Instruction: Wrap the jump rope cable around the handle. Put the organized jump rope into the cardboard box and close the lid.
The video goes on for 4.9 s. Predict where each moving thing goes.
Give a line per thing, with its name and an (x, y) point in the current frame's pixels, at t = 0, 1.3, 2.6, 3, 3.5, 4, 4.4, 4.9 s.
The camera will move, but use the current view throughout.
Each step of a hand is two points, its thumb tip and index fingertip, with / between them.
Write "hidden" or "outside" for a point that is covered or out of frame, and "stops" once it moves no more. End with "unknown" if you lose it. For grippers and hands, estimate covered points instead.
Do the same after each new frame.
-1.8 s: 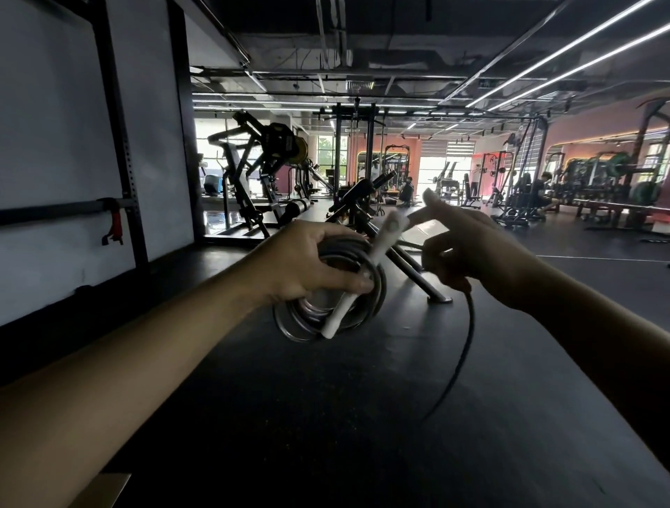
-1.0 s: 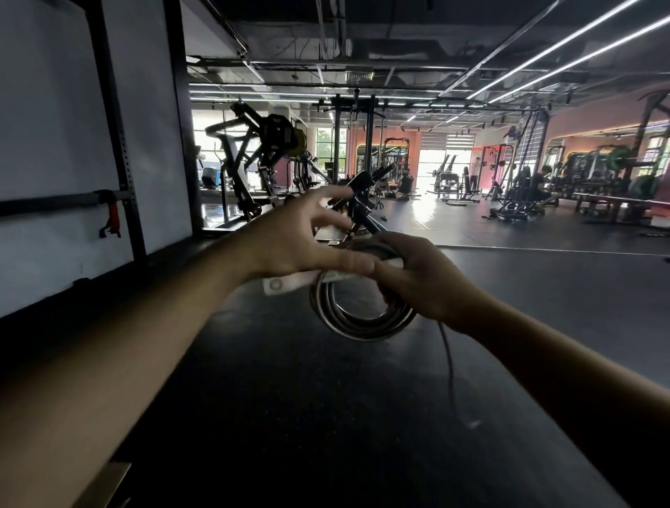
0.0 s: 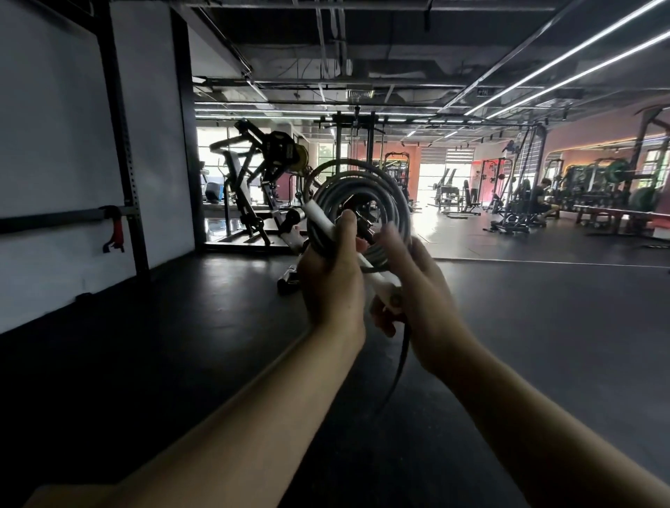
jump rope with white handle: (358, 218) (344, 327) (369, 338) (358, 308) (224, 372) (18, 478) outside outside
left hand: (349, 214)/(365, 240) (388, 331)/(389, 245) (370, 332)/(368, 311) (359, 291)/(342, 277) (210, 347)/(216, 333) outside outside outside
right hand: (383, 233)/(365, 251) (387, 235)/(402, 273) (368, 292)/(368, 284) (383, 281)/(362, 273) (255, 338)/(225, 339) (33, 445)/(4, 455) outside outside

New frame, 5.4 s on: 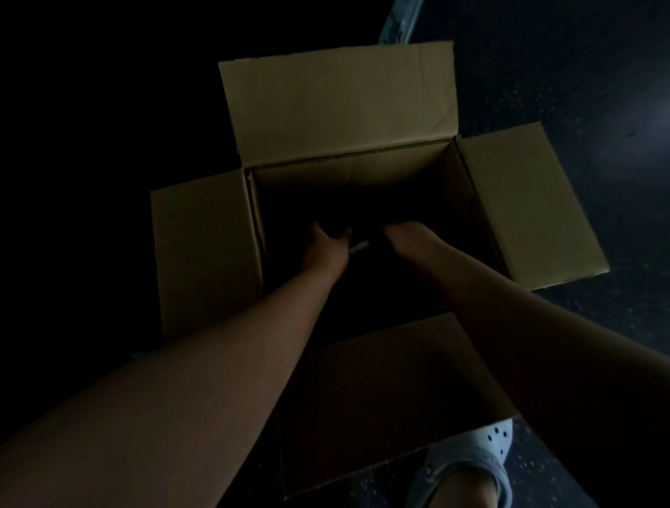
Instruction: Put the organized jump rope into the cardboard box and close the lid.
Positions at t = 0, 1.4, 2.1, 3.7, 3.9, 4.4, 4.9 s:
cardboard box: (375, 257) (428, 278) (404, 269) (483, 285) (471, 291) (411, 251) (388, 234)
left hand: (349, 224)/(328, 220) (231, 222)/(145, 223) (358, 228)/(341, 190) (362, 88)/(351, 60) (374, 138)/(364, 142) (373, 238)/(357, 223) (366, 248)/(358, 227)
right hand: (388, 229)/(383, 233) (541, 195)/(565, 179) (389, 218)/(407, 183) (433, 382)/(402, 317) (402, 330)/(404, 268) (408, 238)/(395, 201) (397, 243)/(382, 216)

